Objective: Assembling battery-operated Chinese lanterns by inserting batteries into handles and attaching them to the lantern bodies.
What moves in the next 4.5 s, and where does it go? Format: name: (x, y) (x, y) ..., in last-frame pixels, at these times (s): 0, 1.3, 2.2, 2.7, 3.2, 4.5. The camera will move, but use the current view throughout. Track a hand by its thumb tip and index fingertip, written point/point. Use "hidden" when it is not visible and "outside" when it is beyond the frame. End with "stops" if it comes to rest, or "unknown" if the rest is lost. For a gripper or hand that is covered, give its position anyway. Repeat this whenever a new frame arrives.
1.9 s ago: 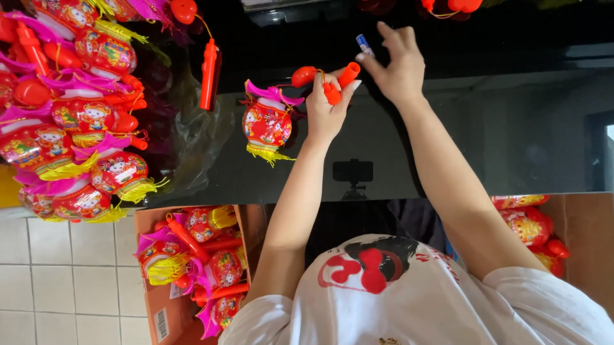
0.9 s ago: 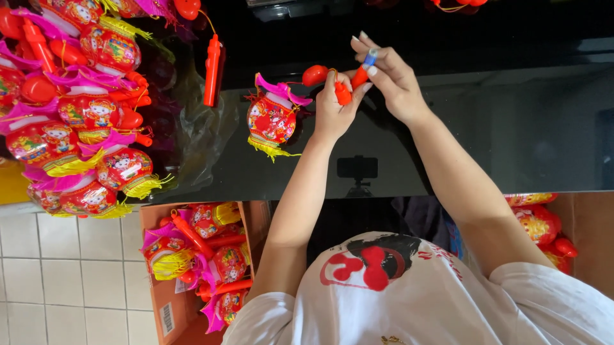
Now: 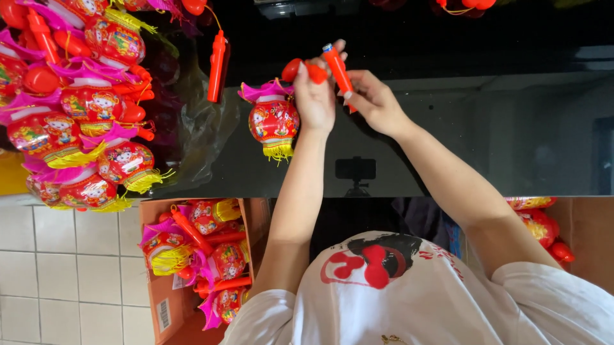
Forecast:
red lantern with pink roof and yellow tassel: (273, 120) (263, 117) (258, 108) (260, 106) (254, 101) (259, 93)
red plastic lantern handle: (341, 77) (346, 72) (355, 74) (357, 75) (355, 74) (364, 81)
left hand: (302, 64)/(327, 70) (320, 60)/(322, 48) (328, 62)/(326, 45) (342, 65)/(336, 53) (341, 69)/(337, 51) (349, 72)/(343, 50)
right hand: (347, 94)/(341, 79) (358, 87)/(362, 68) (352, 83)/(359, 74) (358, 84)/(370, 81) (361, 83)/(363, 81) (368, 71)/(366, 90)

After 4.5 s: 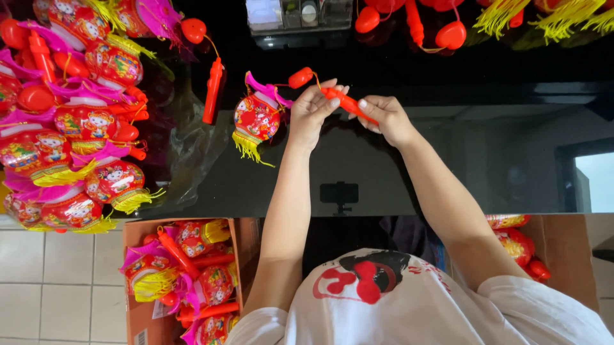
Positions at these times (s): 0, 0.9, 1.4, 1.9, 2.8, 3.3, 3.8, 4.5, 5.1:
red lantern with pink roof and yellow tassel: (257, 117) (258, 115) (257, 116) (263, 111) stops
red plastic lantern handle: (354, 108) (353, 110) (346, 105) (351, 111) (346, 105) (347, 106) (346, 106) (346, 104) (341, 102)
left hand: (341, 100)/(335, 81) (346, 102)/(339, 82) (334, 93)/(325, 80) (342, 101)/(336, 79) (341, 101)/(336, 79) (343, 104)/(338, 81) (344, 104)/(338, 81) (343, 101)/(341, 80) (321, 97)/(319, 82)
right hand: (358, 100)/(356, 117) (354, 109)/(347, 108) (343, 113)/(347, 99) (350, 109)/(346, 111) (349, 108)/(346, 115) (348, 109)/(348, 116) (349, 109)/(348, 116) (348, 108)/(347, 115) (358, 99)/(355, 117)

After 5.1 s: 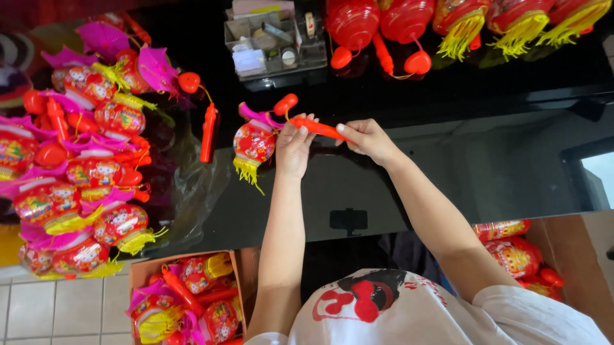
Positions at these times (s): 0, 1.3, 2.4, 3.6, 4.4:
red plastic lantern handle: (325, 130) (331, 112) (344, 112) (331, 114) (336, 87)
blue and white battery: hidden hidden hidden (304, 106) (317, 117)
left hand: (308, 127)/(304, 114) (308, 109)/(306, 100) (312, 104)/(315, 97) (297, 99)/(303, 100) (312, 103)/(322, 106)
right hand: (340, 127)/(339, 143) (357, 109)/(350, 112) (347, 119)/(350, 105) (343, 122)/(342, 117) (337, 80)/(343, 43)

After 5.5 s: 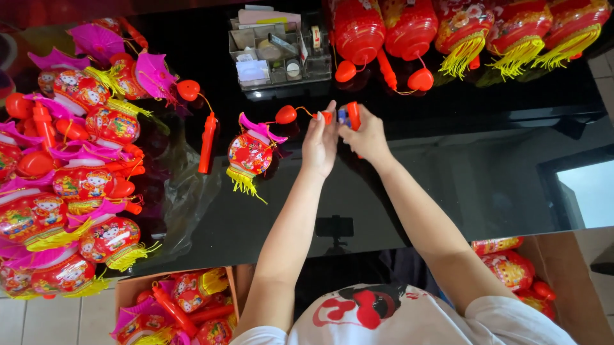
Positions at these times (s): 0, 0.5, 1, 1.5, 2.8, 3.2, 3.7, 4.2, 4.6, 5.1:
red lantern with pink roof and yellow tassel: (250, 152) (251, 151) (248, 155) (247, 156) (246, 159) (246, 163) (246, 161) (258, 159) (311, 171) (262, 247)
red plastic lantern handle: (353, 116) (357, 108) (331, 131) (322, 127) (325, 126) (320, 129) (332, 135) (332, 121) (363, 138) (282, 233)
blue and white battery: (343, 116) (346, 111) (352, 102) stops
left hand: (321, 113)/(327, 117) (336, 118)/(333, 115) (302, 110)/(309, 107) (295, 112)/(301, 101) (298, 116)/(298, 101) (302, 123)/(302, 106) (305, 125)/(306, 107) (328, 135)/(335, 118) (294, 207)/(244, 171) (287, 246)/(256, 231)
right hand: (342, 128)/(341, 116) (347, 116)/(356, 92) (331, 138)/(333, 134) (329, 136)/(331, 141) (334, 132)/(336, 132) (336, 131)/(333, 141) (324, 146)/(333, 128) (344, 129)/(340, 125) (379, 140)/(352, 122) (297, 219)/(286, 220)

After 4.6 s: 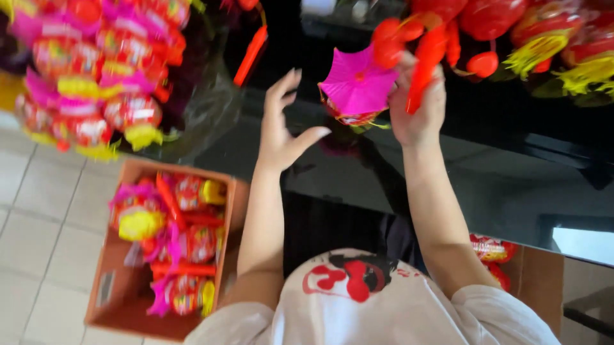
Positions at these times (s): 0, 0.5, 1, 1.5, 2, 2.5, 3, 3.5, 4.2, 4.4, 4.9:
red lantern with pink roof and yellow tassel: (357, 94) (282, 157) (174, 284) (173, 286) (187, 295) stops
red plastic lantern handle: (424, 72) (308, 145) (167, 254) (166, 257) (172, 263) stops
red lantern with pink roof, tassels and handle: hidden hidden hidden hidden hidden hidden (337, 162) (386, 157) (391, 188) (382, 184) (389, 162)
left hand: (326, 128)/(292, 73) (300, 172)/(274, 150) (182, 277)/(157, 300) (181, 282)/(136, 319) (271, 76)/(227, 56) (238, 28)/(221, 17) (313, 101)/(317, 82) (372, 113)/(374, 96) (396, 141)/(406, 135) (389, 142)/(402, 133) (386, 95)/(400, 93)
right hand: (436, 84)/(415, 59) (325, 139)/(313, 139) (185, 259)/(177, 252) (192, 272)/(179, 256) (359, 87)/(364, 74) (375, 68)/(382, 58) (418, 112)/(354, 91) (386, 150)/(395, 123) (382, 142)/(391, 146) (406, 124)/(408, 130) (393, 195)/(437, 95)

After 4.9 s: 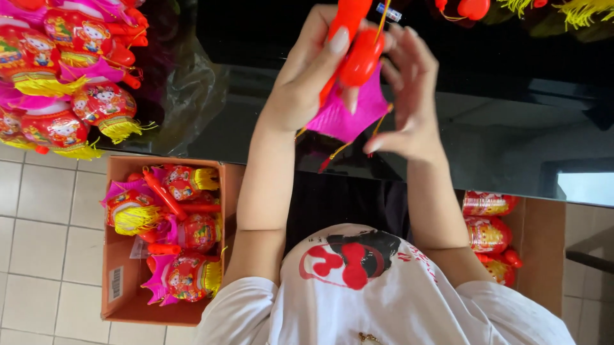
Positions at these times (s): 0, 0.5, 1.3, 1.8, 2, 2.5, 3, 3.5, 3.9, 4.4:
red lantern with pink roof, tassels and handle: (347, 110) (383, 91) (406, 73) (386, 64) (387, 53) (353, 32) (357, 34) (363, 92) (387, 67) (403, 46)
left hand: (343, 36)/(361, 34) (330, 7)/outside (376, 74)/(367, 43) (384, 79)/(364, 34) (384, 70)/(361, 24) (360, 44)/(325, 8) (362, 45)/(328, 13) (337, 88)/(353, 37) (370, 89)/(356, 34) (309, 26)/(335, 25)
right hand: (373, 153)/(410, 36) (391, 117)/(399, 68) (403, 106)/(400, 67) (356, 105)/(360, 81) (355, 92)/(367, 105) (379, 104)/(371, 103) (372, 106)/(354, 108) (368, 114)/(356, 113) (381, 109)/(422, 46) (414, 74)/(420, 23)

